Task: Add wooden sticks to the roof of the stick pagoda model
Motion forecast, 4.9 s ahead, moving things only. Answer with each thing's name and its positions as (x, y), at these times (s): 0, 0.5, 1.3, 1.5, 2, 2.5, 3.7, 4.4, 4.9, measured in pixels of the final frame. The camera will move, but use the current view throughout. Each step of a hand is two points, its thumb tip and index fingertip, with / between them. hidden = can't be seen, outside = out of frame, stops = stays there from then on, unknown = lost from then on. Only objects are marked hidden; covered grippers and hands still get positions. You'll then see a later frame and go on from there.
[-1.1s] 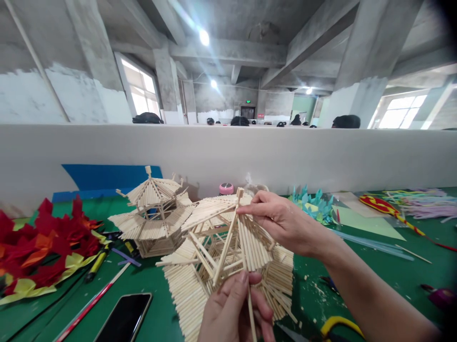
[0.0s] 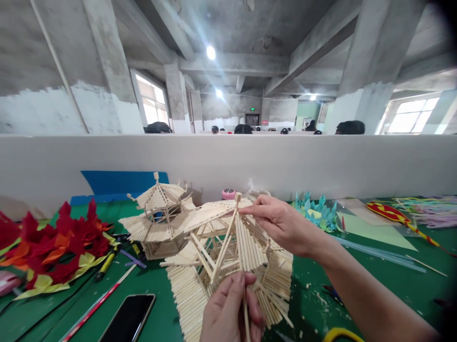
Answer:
long thin wooden stick: (243, 278) (243, 281) (245, 284) (245, 283) (244, 281) (245, 280) (246, 284) (245, 283) (248, 294)
right hand: (257, 217)/(236, 213) (255, 218)/(234, 215) (255, 220)/(234, 219) (256, 220)/(235, 217) (255, 220)/(234, 214) (255, 219)/(235, 213) (256, 221)/(235, 216) (265, 211)/(244, 204) (282, 217)/(260, 210)

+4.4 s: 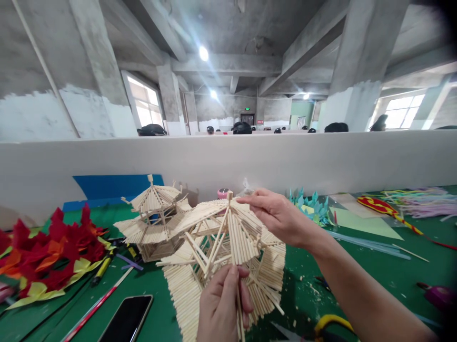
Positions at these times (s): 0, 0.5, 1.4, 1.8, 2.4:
long thin wooden stick: (236, 276) (238, 286) stops
right hand: (254, 208)/(234, 202) (270, 212)/(249, 207) stops

